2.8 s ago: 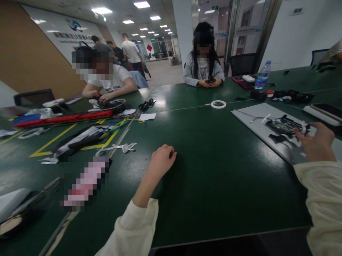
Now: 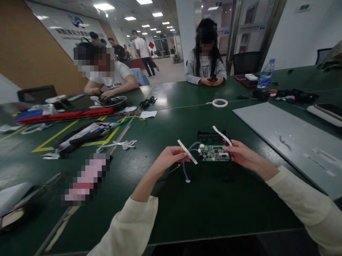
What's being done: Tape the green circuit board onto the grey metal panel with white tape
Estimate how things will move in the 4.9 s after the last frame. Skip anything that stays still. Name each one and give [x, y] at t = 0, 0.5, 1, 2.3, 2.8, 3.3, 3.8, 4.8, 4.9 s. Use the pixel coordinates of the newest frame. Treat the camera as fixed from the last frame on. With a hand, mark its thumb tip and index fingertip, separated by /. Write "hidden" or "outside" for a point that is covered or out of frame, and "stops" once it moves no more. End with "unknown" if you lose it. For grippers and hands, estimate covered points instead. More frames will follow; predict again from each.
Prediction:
green circuit board in black bracket: [214, 152] [211, 155] [208, 162] [205, 169] [205, 170] hidden hidden [204, 169] [204, 169]
grey metal panel: [292, 138] [292, 138] [292, 138] [292, 138] [292, 138] [292, 138] [292, 138] [288, 140] [284, 142]
white tape strip: [222, 135] [219, 138] [215, 142] [211, 151] [211, 153] hidden hidden [211, 150] [210, 150]
white tape strip: [188, 151] [184, 152] [181, 164] [179, 178] [180, 180] hidden hidden [181, 180] [180, 179]
white tape strip: [283, 141] [283, 141] [283, 141] [282, 136] [238, 120] [157, 163] [158, 169] [164, 160] [164, 160]
left hand: [189, 154]/[192, 156] [186, 151]/[187, 156] [179, 140]/[183, 141] [190, 159]/[192, 156] [190, 160]/[191, 158] unknown
right hand: [224, 149]/[222, 143] [221, 152]/[218, 146] [218, 157]/[215, 150] [290, 135]/[291, 139] [246, 124]/[245, 125] [167, 160]/[161, 156] [176, 166]/[171, 157] [254, 135]/[260, 129] [252, 138]/[257, 131]

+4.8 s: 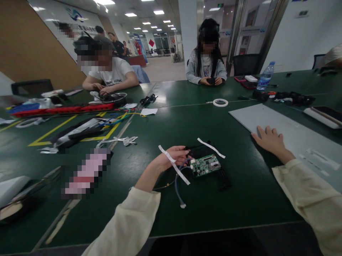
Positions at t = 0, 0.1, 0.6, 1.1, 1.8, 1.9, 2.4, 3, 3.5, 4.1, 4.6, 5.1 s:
green circuit board in black bracket: [205, 165] [205, 165] [198, 154] [194, 152] [193, 150] [194, 152] [200, 151] [200, 149] [199, 148] [200, 150] [202, 150] [203, 151]
grey metal panel: [286, 139] [282, 141] [260, 147] [223, 151] [208, 153] stops
white tape strip: [212, 147] [211, 147] [206, 134] [203, 132] [202, 135] [203, 138] [209, 141] [209, 139] [208, 138] [209, 140] [211, 140] [212, 140]
white tape strip: [182, 175] [182, 174] [178, 169] [173, 167] [173, 161] [175, 161] [182, 158] [183, 157] hidden hidden hidden hidden
white tape strip: [167, 154] [167, 154] [156, 149] [151, 148] [158, 149] [161, 148] [170, 151] [167, 156] [169, 156] [171, 160] [174, 160] [175, 163]
left hand: [190, 153]/[189, 152] [191, 153]/[190, 152] [181, 145]/[181, 143] [177, 142]/[176, 142] [180, 141]/[182, 140] [182, 141]/[184, 141] [186, 140]/[185, 134] [187, 152]/[187, 136] [191, 160]/[189, 136] [193, 164]/[191, 140] [195, 162]/[193, 139] [196, 164]/[193, 141]
right hand: [253, 134]/[259, 129] [251, 137]/[256, 130] [232, 161]/[231, 143] [211, 184]/[201, 158] [205, 219]/[189, 204] [205, 227]/[188, 212] [208, 190]/[196, 182] [214, 159]/[212, 138] [218, 147]/[214, 136] [217, 151]/[215, 139] [220, 149]/[217, 138] [219, 151]/[216, 140]

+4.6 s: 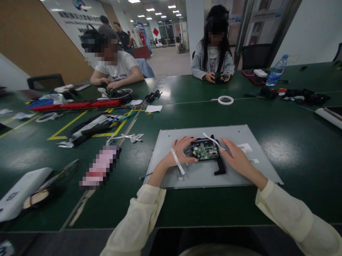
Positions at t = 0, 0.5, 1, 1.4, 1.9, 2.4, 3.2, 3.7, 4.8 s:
white tape strip: [178, 161] [178, 163] [178, 163] [150, 177] [126, 196] [144, 184] [183, 155] [183, 158] [196, 167]
left hand: [197, 162]/[196, 140] [199, 164]/[196, 142] [198, 161]/[194, 138] [170, 164]/[171, 156] [150, 179]/[148, 179] [164, 166]/[164, 159] [203, 156]/[202, 135] [201, 163]/[203, 137] [214, 161]/[217, 146]
right hand: [222, 151]/[220, 139] [221, 153]/[218, 142] [217, 162]/[211, 141] [217, 160]/[212, 138] [218, 159]/[213, 138] [220, 156]/[216, 135] [219, 156]/[215, 136] [218, 159]/[214, 137] [225, 148]/[224, 146]

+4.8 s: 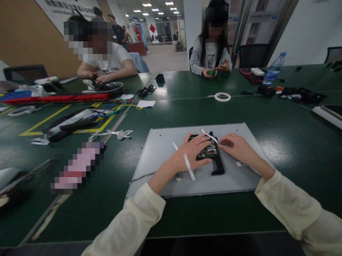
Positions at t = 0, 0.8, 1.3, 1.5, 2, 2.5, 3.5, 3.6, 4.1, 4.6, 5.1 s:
white tape strip: [212, 138] [211, 136] [211, 137] [212, 136] [212, 129] [212, 134] [213, 136] stops
white tape strip: [189, 167] [190, 166] [190, 166] [190, 166] [191, 166] [191, 166] [194, 155] stops
left hand: [210, 161]/[213, 144] [208, 160]/[215, 146] [209, 160]/[215, 146] [209, 160]/[215, 145] [209, 158]/[213, 143] [212, 158]/[213, 144] [207, 140]/[209, 135] [207, 141]/[209, 135] [209, 143]/[208, 135] [208, 143]/[209, 135] unknown
right hand: [221, 146]/[221, 145] [220, 146]/[222, 145] [219, 144]/[219, 141] [219, 143]/[221, 144] [222, 134]/[224, 136] [220, 136]/[222, 138] [220, 138]/[221, 140] [220, 139]/[221, 140] [221, 142]/[220, 137] [222, 143]/[220, 137] [224, 144]/[223, 137]

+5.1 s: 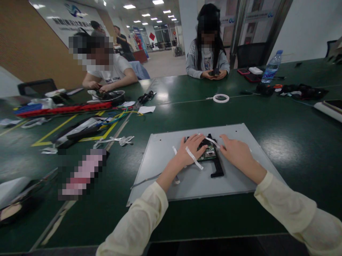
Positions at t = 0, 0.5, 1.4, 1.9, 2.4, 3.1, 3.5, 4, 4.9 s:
white tape strip: [194, 158] [193, 159] [192, 162] [212, 155] [217, 162] [218, 165] stops
right hand: [222, 146]/[222, 139] [224, 144]/[221, 137] [206, 165]/[206, 169] [215, 154]/[218, 159] [224, 157]/[228, 160] [224, 159]/[230, 162] [223, 160]/[229, 163] [224, 160]/[230, 163] [234, 157]/[235, 157]

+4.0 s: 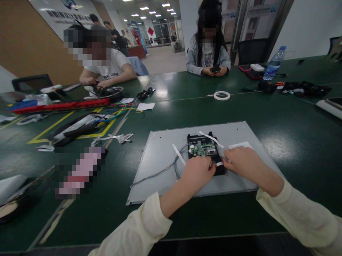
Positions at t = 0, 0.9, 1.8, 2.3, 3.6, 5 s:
white tape strip: [179, 154] [179, 154] [179, 155] [180, 156] [180, 156] [185, 158]
left hand: [214, 164]/[208, 168] [206, 165]/[202, 169] [172, 139]/[172, 139] [176, 141]/[175, 145] [178, 141]/[177, 143] [181, 139]/[178, 139]
right hand: [225, 159]/[231, 161] [236, 155]/[236, 156] [222, 152]/[218, 150] [220, 153]/[216, 151] [216, 158]/[209, 154] [208, 172]/[200, 156]

